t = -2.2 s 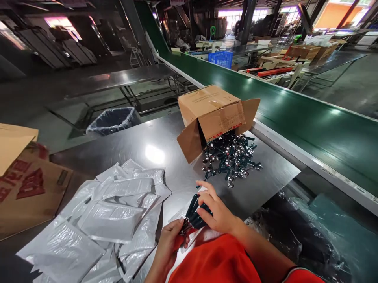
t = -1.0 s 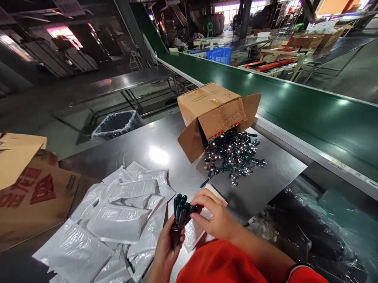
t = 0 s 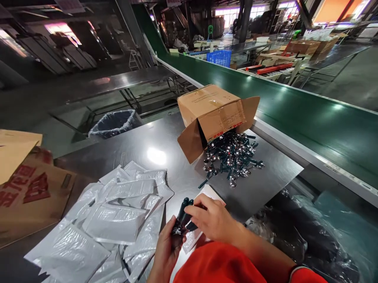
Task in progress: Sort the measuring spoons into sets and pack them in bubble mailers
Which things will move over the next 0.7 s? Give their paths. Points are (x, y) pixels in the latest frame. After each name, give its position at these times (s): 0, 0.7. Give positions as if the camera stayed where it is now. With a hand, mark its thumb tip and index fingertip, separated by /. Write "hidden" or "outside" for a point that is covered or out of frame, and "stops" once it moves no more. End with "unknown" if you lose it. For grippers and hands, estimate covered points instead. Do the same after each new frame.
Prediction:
right hand: (191, 217)/(185, 212) (197, 213)/(193, 210)

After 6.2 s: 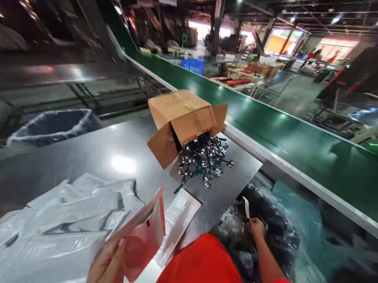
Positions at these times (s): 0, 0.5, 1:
right hand: (252, 204)/(253, 213) (235, 193)/(230, 207) (184, 211)/(173, 213)

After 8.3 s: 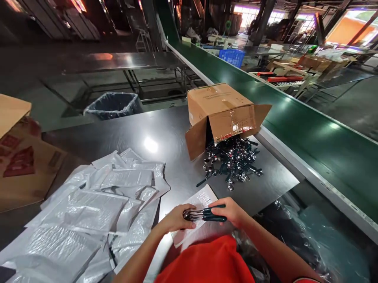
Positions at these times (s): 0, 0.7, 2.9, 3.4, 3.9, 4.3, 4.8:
bunch of dark-handled measuring spoons: (204, 214) (200, 214) (189, 202) (189, 206) (189, 211) (189, 216) (189, 217)
left hand: (196, 226)/(197, 210) (199, 234)/(198, 221) (189, 207)/(190, 212) unknown
right hand: (210, 209)/(207, 207) (204, 192)/(205, 192) (192, 225)/(193, 220) unknown

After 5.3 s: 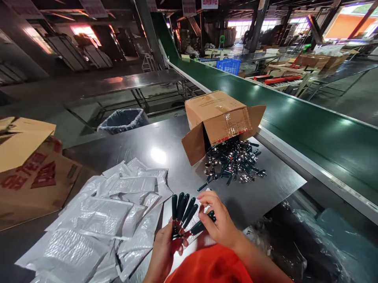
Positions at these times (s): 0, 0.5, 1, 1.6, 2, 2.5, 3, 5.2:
bunch of dark-handled measuring spoons: (185, 218) (188, 222) (192, 224) (194, 229) (197, 229) (227, 207) (228, 205) hidden
left hand: (176, 217)/(181, 229) (177, 219)/(182, 233) (182, 219)/(185, 233) (187, 224)/(187, 239) (191, 222)/(188, 239) (201, 209)/(204, 209) (204, 211)/(206, 210) unknown
right hand: (201, 213)/(198, 207) (199, 215)/(201, 214) (199, 220)/(201, 218) (195, 222)/(190, 208) (201, 213)/(200, 213) (235, 196)/(238, 200) (239, 197)/(241, 203) unknown

